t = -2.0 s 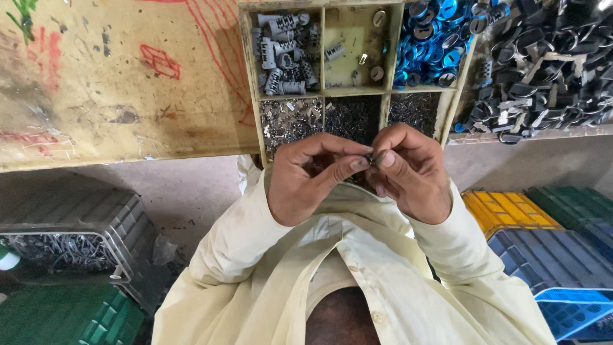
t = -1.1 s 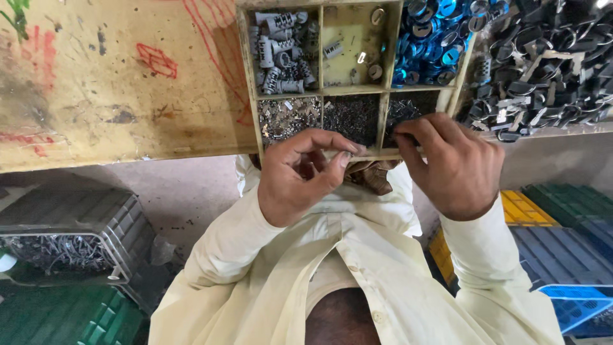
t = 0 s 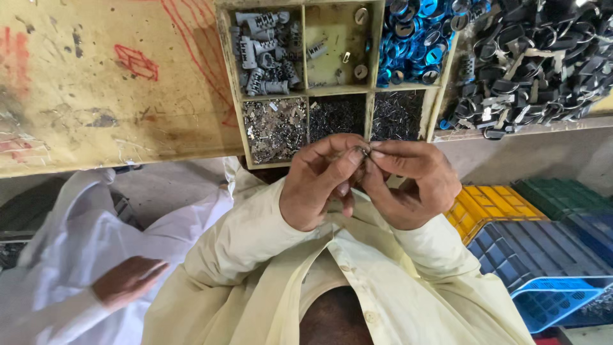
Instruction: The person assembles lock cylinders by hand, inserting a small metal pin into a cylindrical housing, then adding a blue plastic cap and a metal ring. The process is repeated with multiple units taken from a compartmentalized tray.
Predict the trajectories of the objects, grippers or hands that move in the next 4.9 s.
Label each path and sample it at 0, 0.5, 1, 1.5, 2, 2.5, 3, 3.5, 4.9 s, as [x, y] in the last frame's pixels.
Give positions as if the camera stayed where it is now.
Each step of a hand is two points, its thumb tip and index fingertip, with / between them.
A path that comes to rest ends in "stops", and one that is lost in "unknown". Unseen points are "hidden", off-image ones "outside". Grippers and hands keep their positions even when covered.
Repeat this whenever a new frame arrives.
grey lock cylinder: hidden hidden [254, 104] [311, 150] [333, 167] [323, 166] [355, 198] [350, 171] [347, 187]
small metal shutter plate: [364, 151] [289, 171] [264, 157] [297, 163] [320, 166] hidden hidden hidden hidden
left hand: [350, 156]/[366, 152] [286, 183]/[289, 173] [261, 168]/[256, 152] [290, 167]/[290, 158] [316, 179]/[303, 171] [319, 178]/[298, 165] [337, 217]/[343, 194] [346, 195]/[354, 169] [350, 208]/[356, 178]
right hand: [368, 158]/[384, 156] [298, 184]/[289, 173] [278, 105]/[265, 93] [326, 163]/[310, 135] [341, 168]/[340, 154] [336, 165]/[331, 159] [343, 207]/[352, 204] [439, 80]/[450, 74] [366, 194]/[374, 183]

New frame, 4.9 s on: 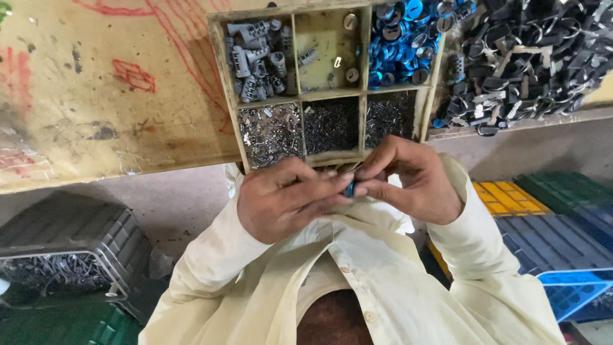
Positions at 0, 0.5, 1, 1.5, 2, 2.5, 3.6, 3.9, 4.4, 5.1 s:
blue lock cap: [350, 190] [359, 190] [359, 177] [327, 182] hidden hidden hidden hidden hidden hidden
black keys on a ring with a lock cylinder: [459, 77] [459, 77] [410, 171] [330, 157] hidden hidden hidden hidden hidden hidden
small metal shutter plate: hidden hidden hidden hidden hidden [274, 166] [339, 162] [340, 162] [333, 160] [354, 164]
left hand: [347, 207]/[351, 177] [354, 204]/[357, 174] [351, 188]/[363, 165] [316, 188]/[325, 173] [282, 175]/[269, 162] [270, 176]/[262, 164] [326, 167]/[335, 154] [325, 171]/[329, 157] [323, 174]/[323, 155] [347, 173]/[348, 159]
right hand: [364, 192]/[371, 181] [433, 130]/[438, 114] [465, 173]/[476, 139] [345, 182]/[355, 172] [360, 99]/[372, 72] [330, 152]/[324, 142] [357, 165]/[369, 126] [352, 165]/[357, 130] [344, 155]/[362, 131] [397, 136]/[400, 127]

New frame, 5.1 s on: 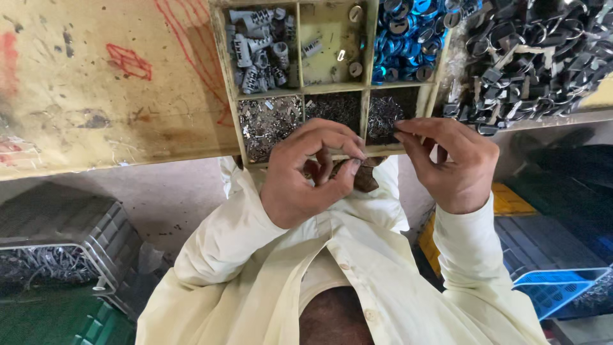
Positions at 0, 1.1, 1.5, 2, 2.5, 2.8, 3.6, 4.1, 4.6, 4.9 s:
grey lock cylinder: hidden hidden hidden [264, 56] [339, 164] [335, 163] [327, 151] [363, 164] [346, 159] [349, 215]
blue lock cap: hidden hidden hidden hidden hidden hidden hidden [375, 150] [352, 162] [354, 217]
small metal shutter plate: [360, 160] [359, 147] [336, 154] [251, 143] [320, 163] [325, 161] hidden hidden hidden hidden
left hand: [353, 168]/[354, 154] [347, 150]/[361, 152] [332, 167]/[329, 161] [246, 147]/[248, 138] [309, 171]/[305, 163] [325, 174]/[310, 166] [324, 170]/[328, 150] [351, 178]/[366, 154] [340, 170]/[348, 142] [343, 232]/[348, 216]
right hand: [402, 132]/[405, 124] [363, 155]/[377, 155] [342, 162]/[353, 160] [283, 75]/[275, 55] [346, 165]/[348, 150] [347, 161]/[344, 149] [380, 136]/[382, 134] [378, 148]/[393, 148] [366, 171]/[367, 160] [361, 209]/[366, 197]

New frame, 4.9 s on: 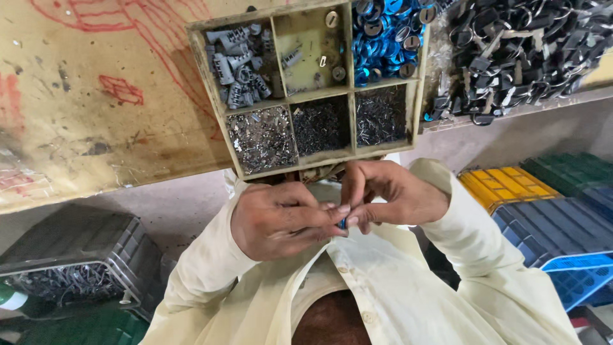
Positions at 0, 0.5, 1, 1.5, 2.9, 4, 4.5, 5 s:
grey lock cylinder: [337, 221] [327, 181] [327, 174] [332, 176] hidden hidden hidden hidden
blue lock cap: [343, 223] [336, 182] [335, 174] [340, 177] hidden hidden hidden hidden
black keys on a ring: [442, 101] [457, 107] [430, 121] [419, 185] hidden hidden hidden hidden
small metal shutter plate: hidden hidden hidden hidden [270, 183] [316, 160] [328, 161] [327, 164]
left hand: [333, 238]/[334, 223] [326, 196]/[331, 170] [327, 183]/[332, 162] [330, 189]/[341, 166] [261, 192]/[260, 180] [303, 168]/[300, 148] [311, 167]/[320, 150] [311, 168]/[318, 159]
right hand: [350, 214]/[355, 201] [450, 100]/[453, 94] [428, 137]/[431, 116] [443, 200]/[441, 168] [323, 148]/[321, 139] [349, 150]/[347, 146] [346, 159]/[344, 158] [340, 162]/[340, 163]

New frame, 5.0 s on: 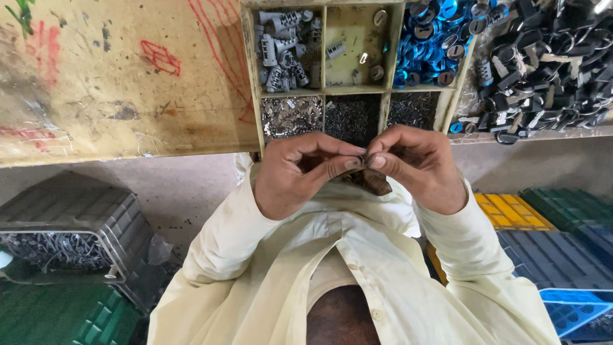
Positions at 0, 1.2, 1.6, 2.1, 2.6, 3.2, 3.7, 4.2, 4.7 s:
grey lock cylinder: hidden hidden hidden hidden [281, 60] [358, 166] [352, 164] [344, 162] [343, 153]
small metal shutter plate: [364, 159] [375, 159] [370, 155] [326, 173] [272, 150] [344, 165] [342, 162] hidden hidden
left hand: [349, 161]/[356, 153] [366, 161]/[381, 159] [357, 157]/[373, 156] [324, 181]/[322, 174] [264, 157]/[262, 146] [331, 172]/[328, 162] [339, 173]/[329, 164] [337, 173]/[324, 162] [339, 166]/[324, 155]
right hand: [376, 159]/[374, 161] [383, 172]/[399, 170] [377, 160]/[394, 158] [339, 178]/[344, 167] [287, 67]/[293, 62] [370, 171]/[379, 154] [360, 162]/[363, 151] [356, 161]/[359, 157] [359, 154]/[356, 149]

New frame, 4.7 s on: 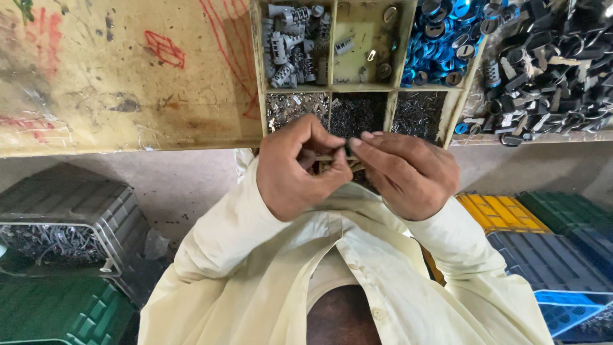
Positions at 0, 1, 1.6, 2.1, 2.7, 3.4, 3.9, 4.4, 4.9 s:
grey lock cylinder: [349, 151] [386, 162] [375, 169] [370, 156] [375, 182] hidden hidden hidden hidden
blue lock cap: hidden [463, 72] [391, 162] [375, 160] [383, 185] [367, 168] hidden hidden hidden
black keys on a ring with a lock cylinder: [492, 81] [492, 81] [492, 81] [492, 81] [492, 81] [381, 145] [382, 61] hidden hidden
small metal shutter plate: hidden hidden hidden hidden hidden hidden hidden [301, 159] [266, 218]
left hand: [343, 164]/[329, 153] [375, 181]/[390, 152] [363, 175]/[384, 163] [358, 165]/[369, 139] [377, 198]/[386, 168] [356, 177]/[370, 162] [315, 188]/[298, 157] [293, 167]/[290, 155] [263, 217]/[278, 206]
right hand: [364, 153]/[362, 148] [473, 83]/[480, 69] [391, 166]/[408, 164] [386, 164]/[386, 154] [475, 125]/[495, 116] [398, 177]/[417, 161] [388, 114]/[412, 80] [348, 148]/[352, 139] [361, 145]/[362, 136]

